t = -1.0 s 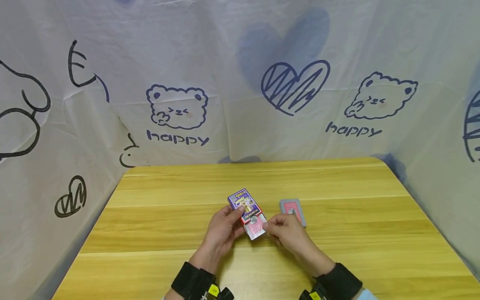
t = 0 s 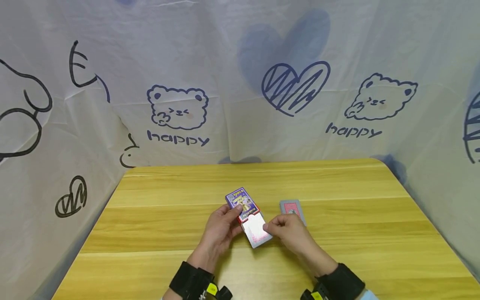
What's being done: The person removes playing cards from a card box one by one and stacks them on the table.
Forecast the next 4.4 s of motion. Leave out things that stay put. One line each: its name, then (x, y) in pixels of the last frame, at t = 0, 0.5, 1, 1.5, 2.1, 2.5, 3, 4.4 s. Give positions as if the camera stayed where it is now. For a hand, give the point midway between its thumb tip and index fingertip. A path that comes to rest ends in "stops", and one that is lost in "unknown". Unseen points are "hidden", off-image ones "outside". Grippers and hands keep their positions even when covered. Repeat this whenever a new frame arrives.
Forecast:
purple card box: (242, 204) (232, 200) (234, 200) (236, 201) (237, 202) (238, 203) hidden (240, 208)
red-backed playing card: (257, 230) (262, 222) (283, 207) (293, 208) (292, 211) stops
red-backed playing card: hidden (242, 216) (246, 216) (248, 217) (249, 217) (250, 218) hidden (253, 223)
left hand: (239, 202) (230, 197) (231, 198) stops
right hand: (263, 225) (269, 221) (289, 209) (299, 210) (299, 213) (299, 214) (300, 215) (261, 220)

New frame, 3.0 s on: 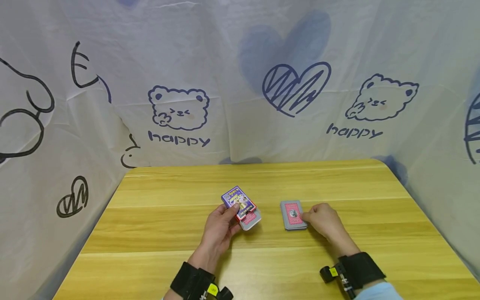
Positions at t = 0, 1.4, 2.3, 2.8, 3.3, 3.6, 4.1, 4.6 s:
red-backed playing card: hidden (254, 224) (253, 227) (253, 228) (248, 232) stops
right hand: (301, 216) (262, 221) (260, 222) (258, 224) (254, 228) (254, 227) (254, 229) (257, 230)

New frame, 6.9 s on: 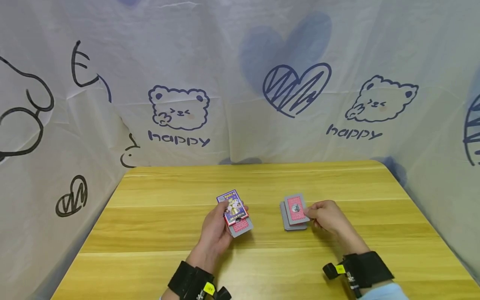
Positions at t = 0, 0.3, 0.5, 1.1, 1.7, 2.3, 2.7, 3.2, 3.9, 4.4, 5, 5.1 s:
right hand: (300, 210) (299, 211) (299, 212) (300, 215) (301, 217) (293, 211) (265, 220) (255, 225) (255, 227) (255, 227) stops

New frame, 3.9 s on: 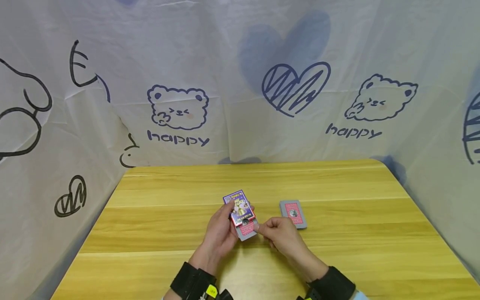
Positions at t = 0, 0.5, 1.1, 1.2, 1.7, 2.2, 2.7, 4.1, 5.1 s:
red-backed playing card: (247, 228) (247, 230) (245, 229) (245, 229) (248, 231) (247, 233) (249, 233) (294, 207) (292, 213)
right hand: (255, 226) (254, 227) (254, 230) (254, 230) (254, 227) (254, 232) (256, 230) (300, 211) (299, 216)

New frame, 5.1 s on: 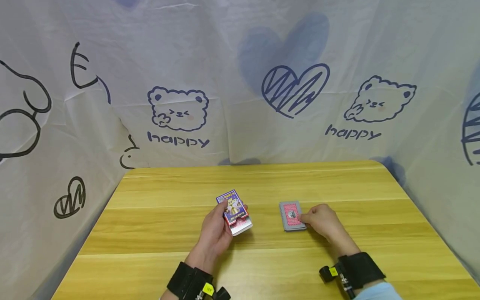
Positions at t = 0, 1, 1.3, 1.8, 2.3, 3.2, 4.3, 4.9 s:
purple card box: (232, 207) (235, 209) (238, 210) (238, 209) (243, 210) (242, 210) (234, 206) (238, 207)
red-backed playing card: (240, 225) (243, 227) (246, 228) (247, 226) (249, 229) (249, 231) (245, 229) (249, 235)
right hand: (299, 217) (284, 211) (261, 217) (253, 226) (254, 225) (255, 226) (255, 233) (256, 229)

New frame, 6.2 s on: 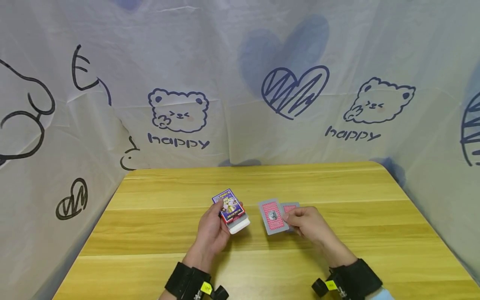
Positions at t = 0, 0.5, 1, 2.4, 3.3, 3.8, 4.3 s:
purple card box: (229, 206) (230, 206) (230, 206) (230, 207) (238, 210) (239, 210) (242, 209)
red-backed playing card: (273, 216) (287, 215) (293, 214) stops
left hand: (222, 197) (222, 197) (223, 197) (223, 196) (230, 200) (232, 201) (235, 200)
right hand: (281, 217) (294, 214) (298, 213) (301, 218) (270, 220) (256, 224) (256, 223)

